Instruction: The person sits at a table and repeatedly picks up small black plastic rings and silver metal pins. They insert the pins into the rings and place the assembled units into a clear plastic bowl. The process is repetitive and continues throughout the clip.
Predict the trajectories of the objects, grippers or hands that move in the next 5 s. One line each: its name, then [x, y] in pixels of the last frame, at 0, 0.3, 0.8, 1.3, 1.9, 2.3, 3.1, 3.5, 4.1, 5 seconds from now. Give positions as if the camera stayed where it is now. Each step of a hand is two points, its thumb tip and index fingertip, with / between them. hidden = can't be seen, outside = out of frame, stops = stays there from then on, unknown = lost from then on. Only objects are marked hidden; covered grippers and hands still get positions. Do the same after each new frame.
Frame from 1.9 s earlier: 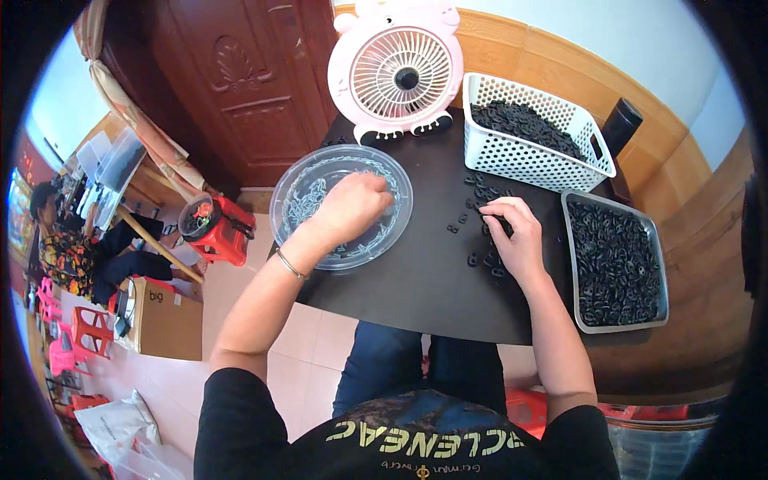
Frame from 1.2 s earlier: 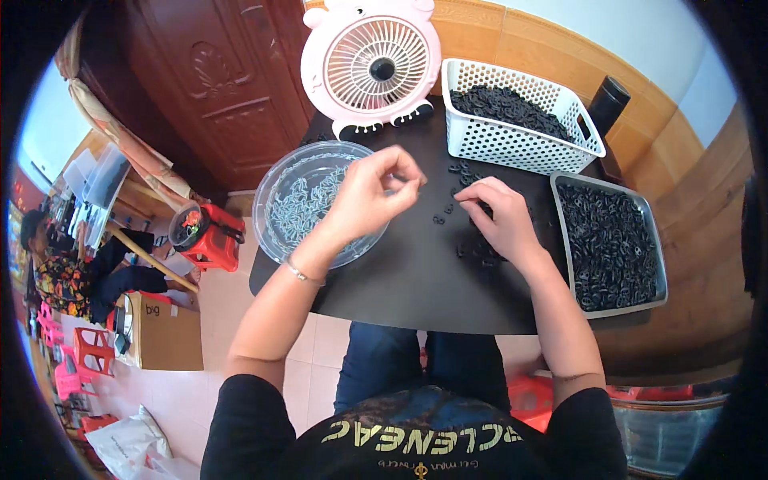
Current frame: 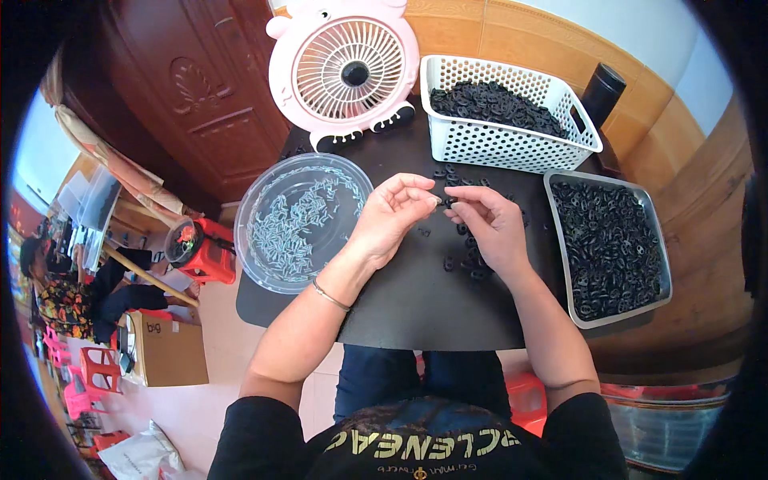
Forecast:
black plastic ring base: [448, 202] [448, 203] [448, 203] [451, 200] [448, 205] [448, 203] [448, 205] [451, 206] [473, 184] [470, 189]
left hand: [431, 202]/[431, 184] [434, 205]/[434, 187] [438, 208]/[434, 184] [435, 197]/[437, 193] [440, 204]/[441, 209] [437, 196]/[440, 202] [437, 200]/[439, 207] [440, 205]/[440, 206] [438, 212]/[445, 193] [435, 218]/[442, 206]
right hand: [457, 207]/[451, 193] [455, 209]/[450, 195] [452, 211]/[448, 201] [457, 205]/[453, 198] [453, 210]/[450, 202] [456, 203]/[454, 197] [457, 208]/[454, 201] [455, 206]/[452, 200] [483, 183]/[478, 179] [472, 192]/[471, 183]

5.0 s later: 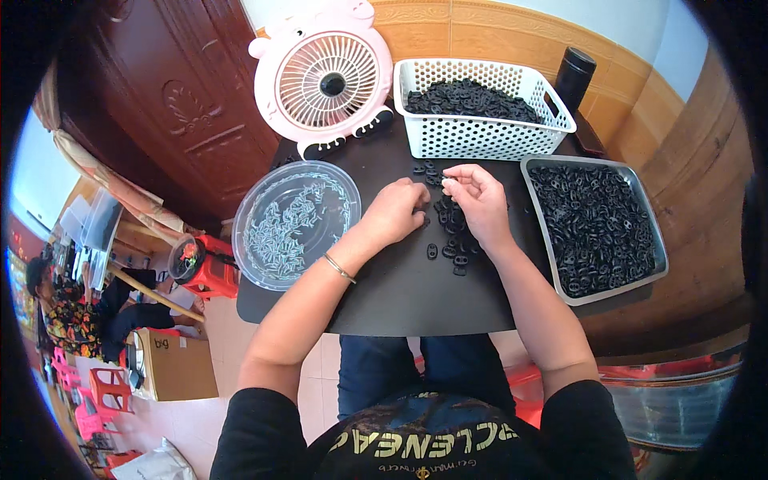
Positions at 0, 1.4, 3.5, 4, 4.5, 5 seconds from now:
black plastic ring base: [446, 180] [432, 194] [426, 200] [426, 197] [424, 205] [429, 208]
black plastic ring cap: hidden [411, 194] [424, 197] [424, 195] [424, 204] [428, 207]
left hand: [417, 212]/[423, 200] [408, 196]/[413, 186] [420, 206]/[426, 189] [420, 202]/[426, 187] [414, 206]/[415, 182] [415, 211]/[417, 186]
right hand: [448, 183]/[447, 175] [435, 198]/[431, 188] [432, 202]/[435, 199] [431, 197]/[434, 195] [424, 219]/[420, 194] [424, 220]/[424, 202]

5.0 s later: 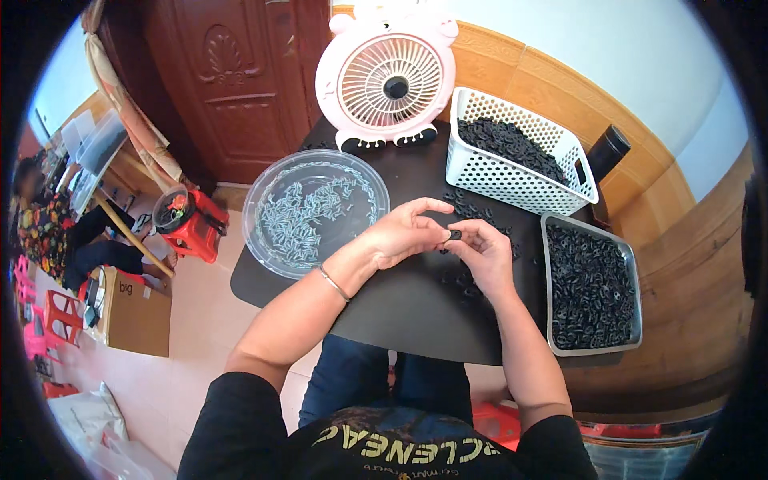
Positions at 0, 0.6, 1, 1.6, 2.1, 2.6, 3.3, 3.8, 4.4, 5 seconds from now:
black plastic ring base: [455, 235] [527, 125] hidden hidden hidden hidden hidden hidden hidden hidden
black plastic ring cap: [455, 234] [527, 124] hidden hidden hidden hidden hidden hidden hidden hidden
small silver metal pins: hidden hidden hidden hidden hidden hidden hidden [332, 202] [352, 192] [465, 221]
left hand: [444, 235]/[449, 212] [336, 258]/[355, 255] [279, 374]/[282, 365] [293, 431]/[291, 425] [294, 430]/[290, 423] [294, 429]/[291, 416] [303, 359]/[309, 334] [295, 318]/[296, 299] [258, 222]/[237, 186] [460, 223]/[457, 221]
right hand: [447, 245]/[452, 228] [514, 136]/[527, 123] [378, 172]/[374, 134] [483, 260]/[476, 253] [416, 239]/[411, 227] [317, 180]/[310, 162] [351, 200]/[347, 200] [348, 204]/[348, 202] [359, 190]/[365, 185] [468, 225]/[477, 215]

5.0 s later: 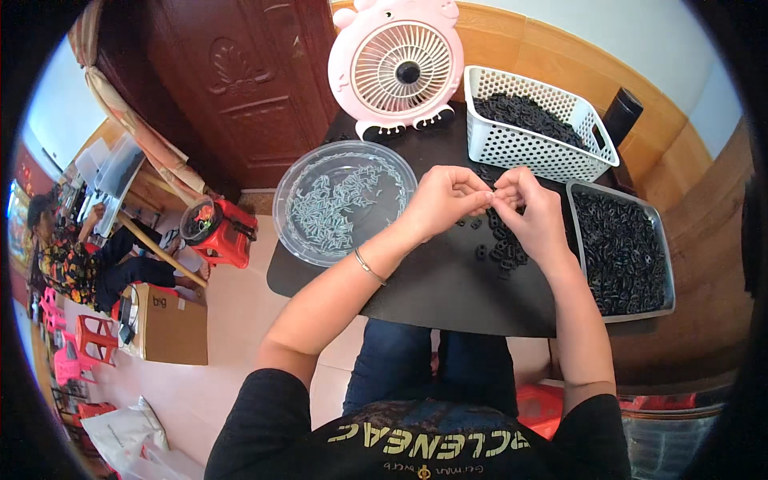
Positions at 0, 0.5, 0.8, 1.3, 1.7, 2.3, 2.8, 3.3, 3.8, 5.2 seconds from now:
black plastic ring base: [461, 222] [461, 222] [469, 214] [484, 198] [483, 199] [483, 200] [480, 200] [480, 198] [478, 200] [504, 182]
small silver metal pins: [493, 193] [458, 181] [464, 182] [472, 199] [474, 201] [478, 201] [472, 200] [475, 194] [474, 199] hidden
left hand: [488, 196]/[485, 195] [454, 172]/[452, 173] [458, 181]/[461, 172] [467, 199]/[469, 189] [469, 201]/[469, 185] [473, 202]/[471, 185] [470, 198]/[471, 202] [472, 195]/[471, 199] [473, 198]/[471, 203] [476, 234]/[481, 223]
right hand: [496, 197]/[503, 187] [463, 225]/[467, 212] [460, 226]/[460, 217] [489, 203]/[486, 194] [485, 206]/[484, 195] [486, 204]/[485, 198] [485, 204]/[483, 196] [485, 202]/[482, 196] [485, 204]/[482, 196] [510, 187]/[503, 175]

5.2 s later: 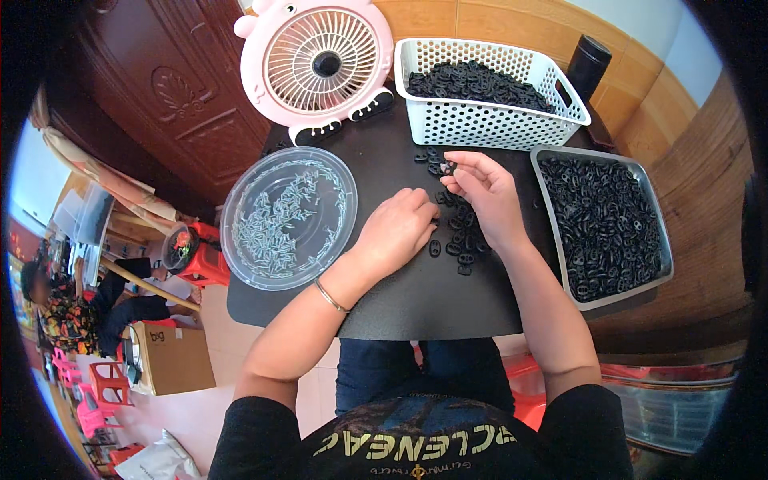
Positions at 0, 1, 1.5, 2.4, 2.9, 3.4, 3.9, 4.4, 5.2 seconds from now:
black plastic ring base: [449, 167] [433, 186] [430, 190] [431, 187] [428, 191] [425, 189] [424, 191] [426, 202] [420, 174]
black plastic ring cap: hidden [414, 189] [417, 190] [416, 186] [424, 190] [423, 187] [422, 189] [425, 201] [419, 173]
left hand: [429, 228]/[434, 215] [409, 192]/[417, 179] [408, 191]/[413, 179] [411, 191]/[416, 172] [418, 197]/[422, 179] [416, 196]/[421, 178] [415, 198]/[422, 183] [412, 198]/[414, 177] [407, 186]/[408, 173]
right hand: [458, 171]/[448, 158] [438, 190]/[434, 180] [434, 196]/[430, 184] [436, 194]/[435, 184] [434, 194]/[436, 186] [433, 196]/[435, 188] [431, 198]/[432, 189] [425, 216]/[423, 191] [428, 180]/[429, 161]

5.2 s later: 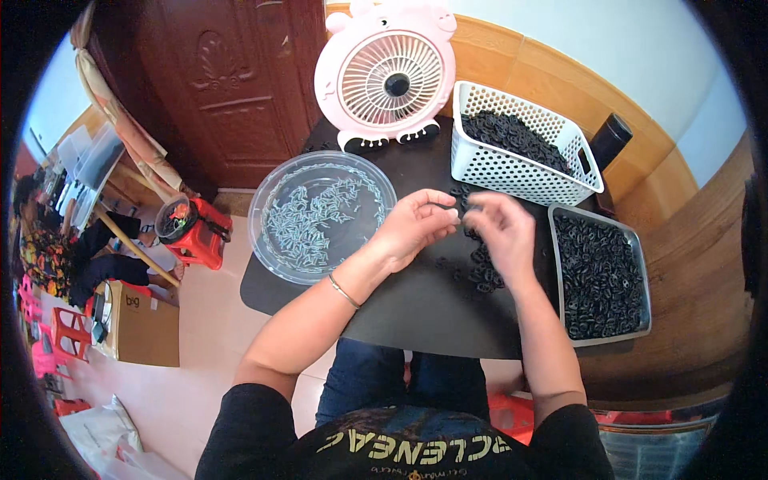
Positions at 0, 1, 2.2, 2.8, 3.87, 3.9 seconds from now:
black plastic ring base: [442, 262] [442, 262] hidden [468, 218] stops
left hand: [452, 215]/[452, 203] [360, 190]/[363, 186] [455, 211]/[460, 205] [459, 217]/[462, 199] [458, 209]/[458, 215] [459, 210]/[458, 217]
right hand: [471, 213]/[474, 197] [495, 231]/[496, 219] [454, 251]/[453, 243] [474, 222]/[473, 213] stops

